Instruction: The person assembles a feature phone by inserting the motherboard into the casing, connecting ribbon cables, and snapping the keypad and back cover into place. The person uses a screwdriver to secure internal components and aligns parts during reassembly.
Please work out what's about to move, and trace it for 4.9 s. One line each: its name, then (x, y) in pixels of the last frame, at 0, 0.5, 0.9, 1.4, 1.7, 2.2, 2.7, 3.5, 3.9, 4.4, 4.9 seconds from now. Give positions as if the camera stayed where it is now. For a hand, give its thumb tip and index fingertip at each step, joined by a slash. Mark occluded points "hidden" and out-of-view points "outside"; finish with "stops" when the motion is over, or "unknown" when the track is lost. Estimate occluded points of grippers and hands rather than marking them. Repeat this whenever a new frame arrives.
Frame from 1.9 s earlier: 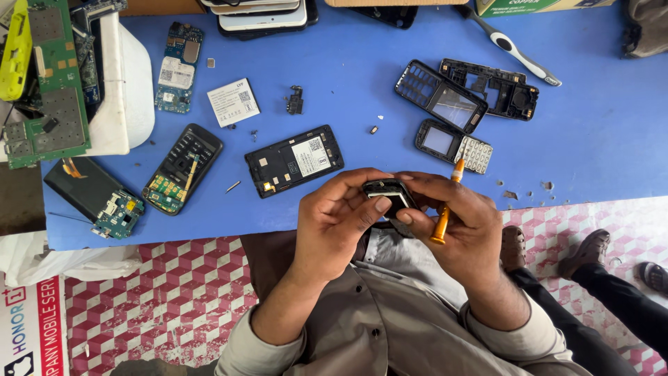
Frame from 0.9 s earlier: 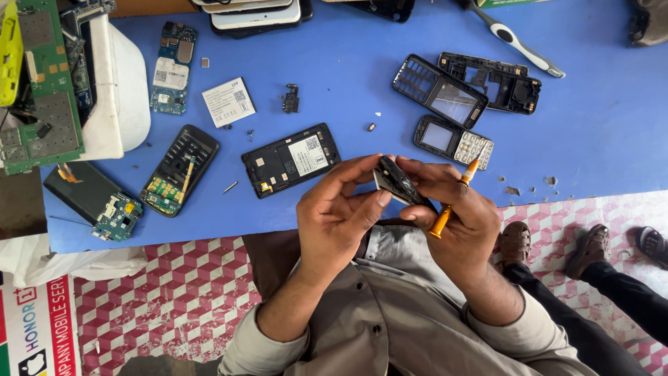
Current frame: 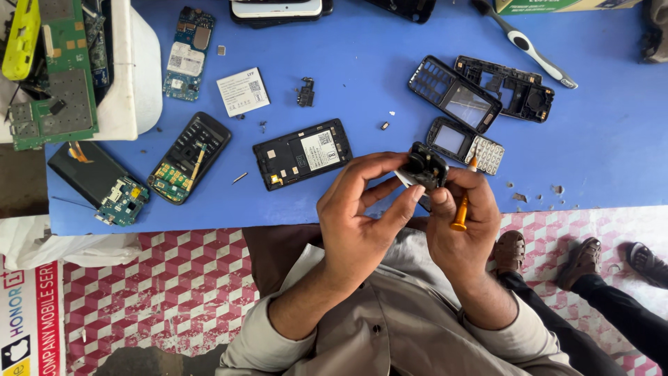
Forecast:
partly assembled black feature phone: (425, 173) (434, 175) (433, 194) (428, 216) (429, 222) (422, 215) (419, 218) (423, 222) (427, 224) (423, 217) (417, 207)
orange precision screwdriver: (468, 185) (467, 186) (462, 193) (462, 197) (460, 200) (454, 197) (458, 197) (471, 206) (475, 209) (470, 202) (464, 196)
left hand: (417, 189)/(399, 158) (432, 197)/(410, 165) (425, 208)/(411, 190) (422, 225)/(402, 212) (412, 231)/(406, 224) (421, 227)/(397, 198) (419, 229)/(385, 201) (414, 229)/(394, 216) (418, 231)/(398, 219) (416, 223)/(397, 214) (413, 210)/(422, 211)
right hand: (438, 191)/(443, 179) (453, 191)/(446, 179) (453, 210)/(442, 200) (442, 221)/(437, 205) (432, 228)/(436, 211) (439, 219)/(426, 205) (436, 218)/(421, 201) (450, 229)/(428, 201) (452, 248)/(430, 207) (443, 231)/(431, 205) (422, 219)/(424, 189)

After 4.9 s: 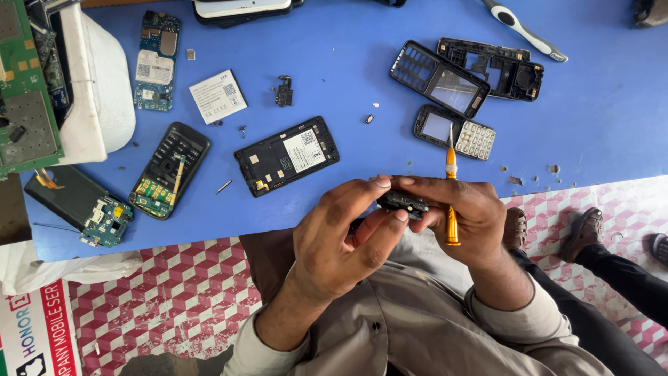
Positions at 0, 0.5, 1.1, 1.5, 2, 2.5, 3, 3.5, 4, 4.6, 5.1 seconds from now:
partly assembled black feature phone: (403, 205) (401, 206) (407, 210) (403, 202) (401, 204) (400, 208) (401, 210) (403, 206) (394, 184) (397, 148) (400, 135)
orange precision screwdriver: (452, 188) (453, 185) (463, 187) (463, 184) (456, 190) (461, 193) (461, 191) (451, 180) (456, 166) (482, 160) (476, 149)
left hand: (399, 208)/(405, 211) (399, 215)/(397, 211) (400, 221)/(404, 219) (398, 215)/(403, 209) (396, 214)/(397, 200) (403, 218)/(402, 212) (396, 219)/(393, 212) (391, 214)/(390, 210) (389, 194)/(374, 187) (391, 161)/(375, 146) (396, 149)/(388, 127)
right hand: (410, 216)/(411, 184) (419, 212)/(412, 190) (427, 213)/(425, 194) (425, 202)/(422, 191) (423, 215)/(414, 195) (409, 218)/(415, 200) (407, 222)/(410, 198) (417, 209)/(412, 192) (416, 180)/(416, 169) (545, 202)/(470, 138) (448, 140)/(456, 134)

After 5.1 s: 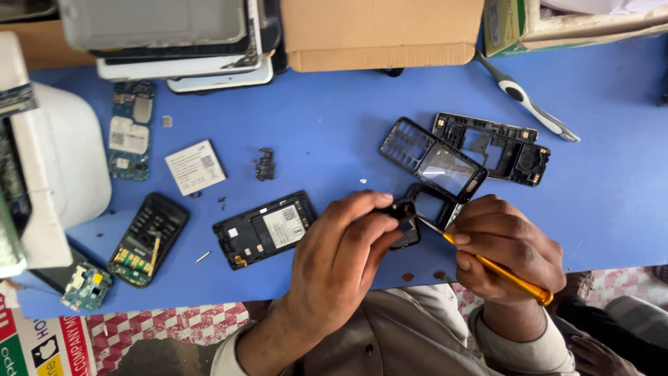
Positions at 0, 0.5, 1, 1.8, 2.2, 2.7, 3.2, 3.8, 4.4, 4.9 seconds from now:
partly assembled black feature phone: (400, 222) (406, 224) (410, 227) (412, 224) (413, 229) (407, 242) (408, 253) (405, 245) (393, 251) (392, 253)
orange precision screwdriver: (484, 260) (485, 259) (483, 265) (486, 267) (477, 226) (470, 231) (454, 237) (450, 228) (438, 222) (435, 231)
left hand: (394, 231)/(386, 218) (396, 235)/(395, 224) (399, 238)/(398, 228) (398, 239)/(399, 228) (402, 247)/(397, 234) (411, 259)/(395, 229) (405, 261)/(401, 242) (398, 259)/(388, 230) (388, 258)/(375, 236) (381, 250)/(374, 232)
right hand: (453, 243)/(465, 232) (455, 241)/(463, 230) (451, 244)/(460, 232) (460, 252)/(466, 238) (437, 252)/(449, 213) (423, 241)/(441, 232) (416, 264)/(423, 240) (425, 251)/(423, 217) (414, 226)/(406, 212) (402, 241)/(404, 211)

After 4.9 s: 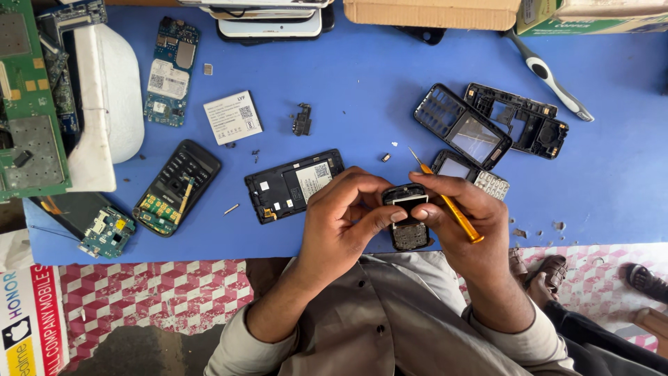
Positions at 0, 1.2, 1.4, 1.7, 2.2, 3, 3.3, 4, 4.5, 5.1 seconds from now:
partly assembled black feature phone: (408, 217) (411, 214) (414, 221) (417, 228) (419, 227) (413, 206) (417, 213) (420, 208) (425, 203) (417, 199)
orange precision screwdriver: (448, 198) (458, 202) (461, 208) (467, 220) (467, 220) (471, 194) (473, 201) (460, 191) stops
left hand: (401, 211)/(393, 194) (407, 227)/(403, 200) (412, 231)/(404, 209) (414, 234)/(410, 218) (409, 224)/(406, 210) (397, 202)/(402, 179) (398, 209)/(403, 195) (408, 210)/(415, 186) (416, 215)/(415, 190) (409, 207)/(408, 188)
right hand: (416, 208)/(419, 180) (423, 217)/(431, 201) (427, 220)/(433, 207) (424, 232)/(432, 215) (422, 226)/(438, 211) (422, 201)/(447, 182) (424, 206)/(448, 192) (426, 210)/(436, 185) (426, 210)/(437, 189) (411, 217)/(432, 186)

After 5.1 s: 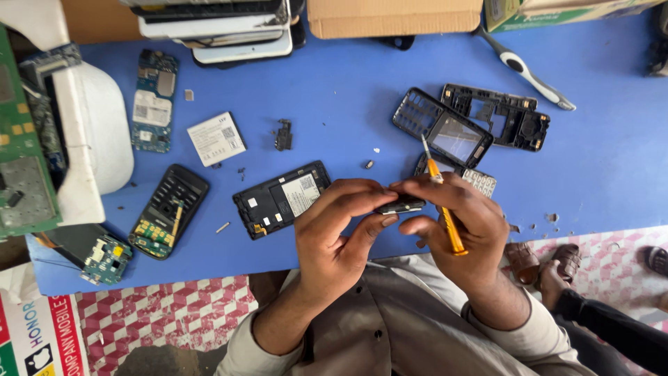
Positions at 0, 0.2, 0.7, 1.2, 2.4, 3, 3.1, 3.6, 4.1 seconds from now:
partly assembled black feature phone: (400, 204) (392, 203) (388, 201) (401, 218) (370, 207) (343, 237) (346, 238) (351, 245) (353, 250)
orange precision screwdriver: (443, 197) (431, 198) (425, 197) (438, 205) (452, 226) (579, 223) (584, 211) (580, 220) (502, 254)
left hand: (392, 212)/(389, 194) (385, 206)/(382, 189) (385, 207)/(387, 185) (398, 224)/(395, 205) (354, 190)/(350, 181) (316, 241)/(308, 221) (319, 242)/(308, 222) (327, 254)/(322, 234) (329, 255)/(323, 233)
right hand: (397, 221)/(414, 189) (391, 212)/(408, 188) (392, 208)/(406, 190) (416, 209)/(411, 195) (389, 238)/(403, 204) (582, 237)/(543, 194) (586, 224)/(542, 188) (568, 224)/(535, 197) (413, 263)/(450, 236)

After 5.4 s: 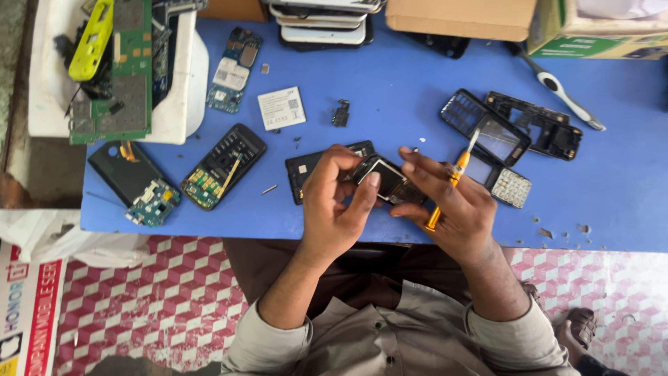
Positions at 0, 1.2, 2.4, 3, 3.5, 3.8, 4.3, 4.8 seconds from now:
partly assembled black feature phone: (390, 182) (415, 183) (400, 178) (399, 174) (388, 169) (388, 168) (360, 174) (339, 177)
orange precision screwdriver: (453, 182) (465, 181) (450, 193) (490, 174) (502, 140) (535, 158) (594, 189) (655, 225)
left hand: (375, 176)/(364, 169) (395, 190)/(390, 177) (395, 192)/(391, 140) (397, 182)/(392, 141) (384, 171)/(377, 136) (383, 170)/(377, 138) (343, 181)/(329, 153) (320, 178)/(294, 153)
right hand: (387, 212)/(407, 167) (404, 205)/(417, 178) (391, 204)/(405, 182) (469, 174)/(455, 155) (524, 191)/(481, 135) (540, 188)/(478, 159) (598, 215)/(609, 162) (649, 226)/(657, 199)

